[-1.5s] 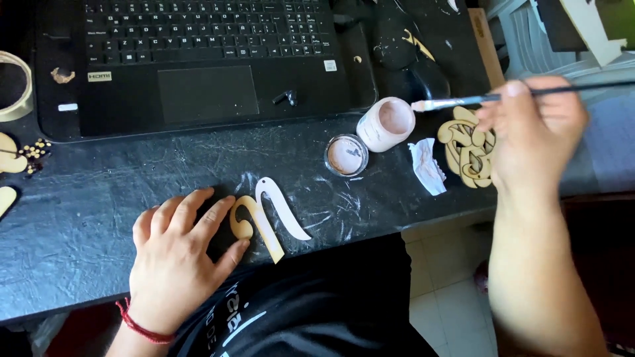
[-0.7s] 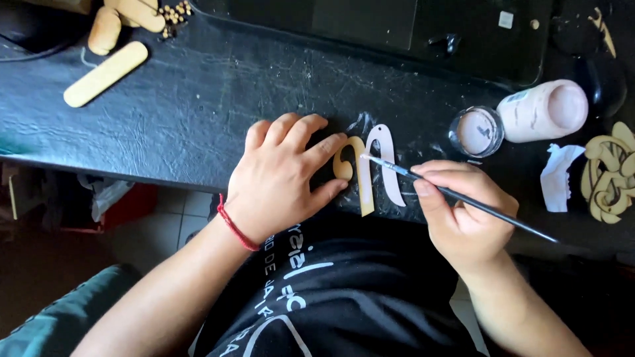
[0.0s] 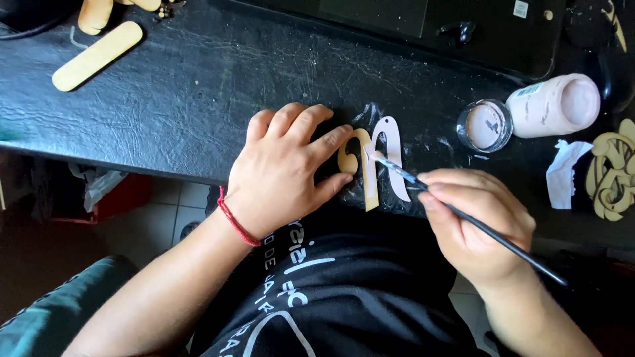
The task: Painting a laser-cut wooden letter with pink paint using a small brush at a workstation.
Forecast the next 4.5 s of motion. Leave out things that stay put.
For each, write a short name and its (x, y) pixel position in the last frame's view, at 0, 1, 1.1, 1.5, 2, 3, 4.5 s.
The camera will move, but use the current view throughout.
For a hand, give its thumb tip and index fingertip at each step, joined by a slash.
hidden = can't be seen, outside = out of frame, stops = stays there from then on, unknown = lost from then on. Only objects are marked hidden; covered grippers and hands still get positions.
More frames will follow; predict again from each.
wooden cursive letter N: (371, 163) (371, 163) (371, 163) (374, 163) (376, 157) (389, 139) (384, 126)
small black-handled paintbrush: (462, 215) (472, 229) (491, 232) (513, 214) (546, 248) (562, 286) (513, 321)
left hand: (351, 179)/(348, 127) (352, 181)/(358, 115) (353, 181)/(359, 120) (340, 178)/(361, 129) (344, 153)/(357, 152) (346, 155)/(346, 158) (340, 141)/(342, 149)
right hand: (421, 193)/(434, 190) (420, 207)/(427, 205) (439, 209)/(444, 208) (484, 199)/(503, 195) (509, 232)/(528, 222) (486, 237)/(512, 231) (442, 272)/(458, 273)

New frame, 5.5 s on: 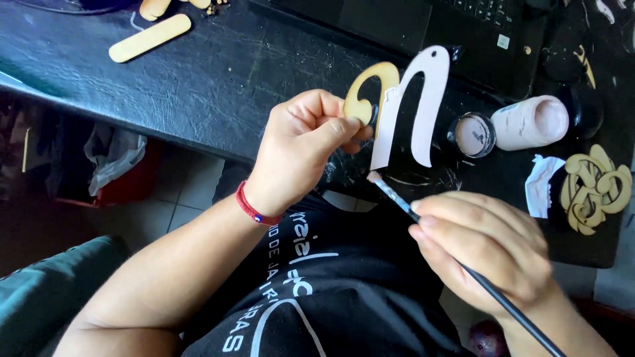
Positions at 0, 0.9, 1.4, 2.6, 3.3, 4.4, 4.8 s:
wooden cursive letter N: (394, 107) (392, 104) (395, 111) (406, 126) (411, 138) (408, 156) (407, 150)
small black-handled paintbrush: (464, 265) (463, 267) (481, 260) (529, 200) (539, 217) (577, 164) (580, 184)
left hand: (356, 117)/(355, 124) (354, 115)/(353, 122) (358, 120)/(357, 128) (369, 133)/(368, 139) (373, 143)/(368, 149) (369, 153)/(367, 158) (369, 148)/(369, 154)
right hand: (410, 229)/(421, 221) (418, 239)/(430, 233) (432, 235)/(444, 228) (467, 167)/(496, 166) (452, 184)/(477, 185) (544, 160)/(563, 158) (539, 178)/(569, 180)

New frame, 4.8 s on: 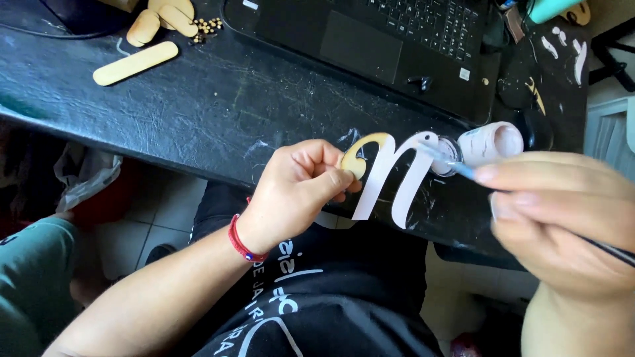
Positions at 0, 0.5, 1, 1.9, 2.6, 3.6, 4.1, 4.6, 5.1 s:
wooden cursive letter N: (385, 174) (389, 179) (388, 182) (393, 194) (395, 175) (398, 164) (401, 171) stops
small black-handled paintbrush: (531, 205) (519, 240) (512, 211) (516, 185) (454, 250) (450, 250) (461, 257) (504, 250) (480, 251)
left hand: (351, 171)/(351, 177) (354, 176)/(351, 183) (352, 180)/(350, 187) (356, 191)/(348, 200) (367, 182)/(356, 190) (370, 173)/(359, 184) stops
right hand: (499, 200)/(521, 202) (440, 211)/(459, 217) (455, 185)/(469, 189) (468, 174)/(496, 181) (416, 218)/(442, 225) (415, 217)/(433, 221) (422, 236)/(451, 236) (485, 237)/(520, 240) (451, 225)/(478, 232)

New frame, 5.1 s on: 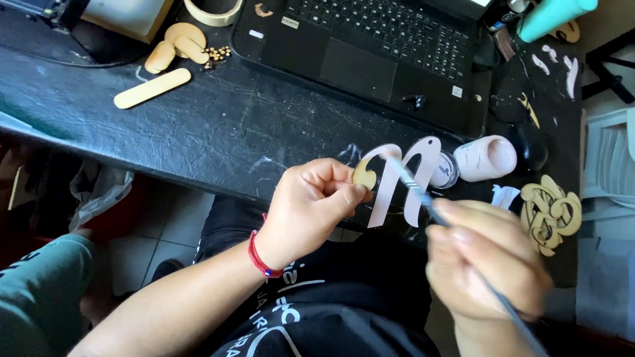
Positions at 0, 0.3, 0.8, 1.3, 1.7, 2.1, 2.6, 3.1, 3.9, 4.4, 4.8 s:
wooden cursive letter N: (394, 179) (388, 177) (389, 177) (389, 175) (385, 171) (387, 169) (384, 165) (378, 162) (337, 191) (346, 188) (346, 188)
small black-handled paintbrush: (463, 254) (510, 255) (505, 260) (497, 266) (463, 295) (459, 286) (454, 277) (443, 275) (497, 279) (477, 252) (446, 198)
left hand: (363, 188)/(358, 195) (357, 185)/(356, 191) (358, 184)/(356, 190) (356, 180)/(359, 183) (351, 176)/(354, 180) (353, 174)/(353, 181) (349, 172)/(352, 175) (344, 169)/(348, 172) (361, 164)/(350, 174) (332, 256)/(318, 254) (329, 241)/(313, 248)
right hand: (437, 230)/(461, 236) (501, 249)/(544, 252) (474, 240)/(508, 240) (462, 257)/(496, 258) (432, 293)/(454, 284) (424, 272)/(444, 269) (420, 265)/(438, 263) (406, 261)/(421, 256) (537, 302)/(536, 295) (483, 259)/(493, 255) (411, 189)/(416, 188)

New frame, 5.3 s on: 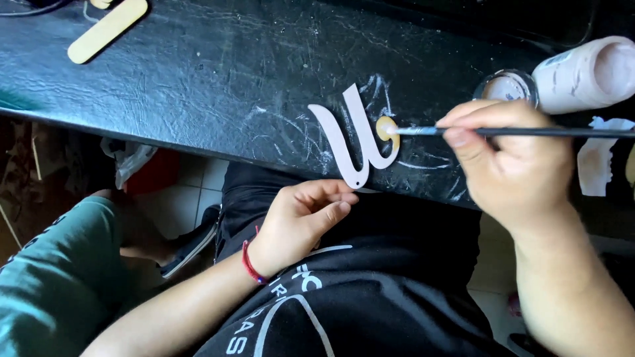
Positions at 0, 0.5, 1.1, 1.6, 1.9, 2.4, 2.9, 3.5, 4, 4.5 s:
wooden cursive letter N: (356, 137) (360, 119) (367, 117) (364, 119) stops
small black-handled paintbrush: (511, 132) (513, 119) (515, 114) (509, 114) (531, 112) (519, 98) (491, 150) (514, 149) (529, 138) (497, 140)
left hand: (347, 206)/(354, 192) (337, 178)/(345, 163) (340, 159)/(352, 149) (332, 152)/(344, 150) (333, 152)/(352, 152) (332, 152)/(350, 153) (333, 153)/(348, 157) stops
right hand: (450, 123)/(457, 125) (455, 112)/(461, 119) (455, 111)/(460, 114) (450, 112)/(458, 114) (465, 106)/(472, 108) (477, 93)/(474, 98) (450, 138)/(459, 135) (469, 141)/(476, 139) (480, 127)/(484, 127) (459, 128)/(468, 127)

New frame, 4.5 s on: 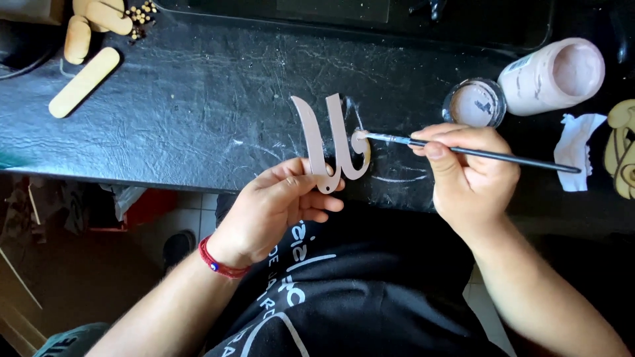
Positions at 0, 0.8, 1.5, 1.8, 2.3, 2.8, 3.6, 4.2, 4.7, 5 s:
wooden cursive letter N: (334, 144) (336, 143) (336, 143) (330, 146) (301, 182) (303, 193) (313, 200) (303, 184) (317, 140) (315, 138)
small black-handled paintbrush: (466, 152) (474, 161) (480, 126) (492, 140) (482, 261) (482, 254) (495, 313) outside outside outside
left hand: (315, 176)/(332, 179) (314, 175)/(331, 178) (317, 177)/(333, 178) (308, 183)/(328, 178) (259, 232)/(292, 228) (254, 244)/(290, 240) (257, 251)/(298, 247) (258, 227)/(294, 225) (284, 177)/(307, 179) (285, 175)/(306, 175)
right hand: (429, 143)/(438, 141) (431, 151)/(439, 150) (433, 118)/(440, 123) (451, 123)/(449, 124) (458, 272)/(494, 254) (465, 254)/(469, 236) (480, 338)/(498, 323) outside outside (631, 64)/outside

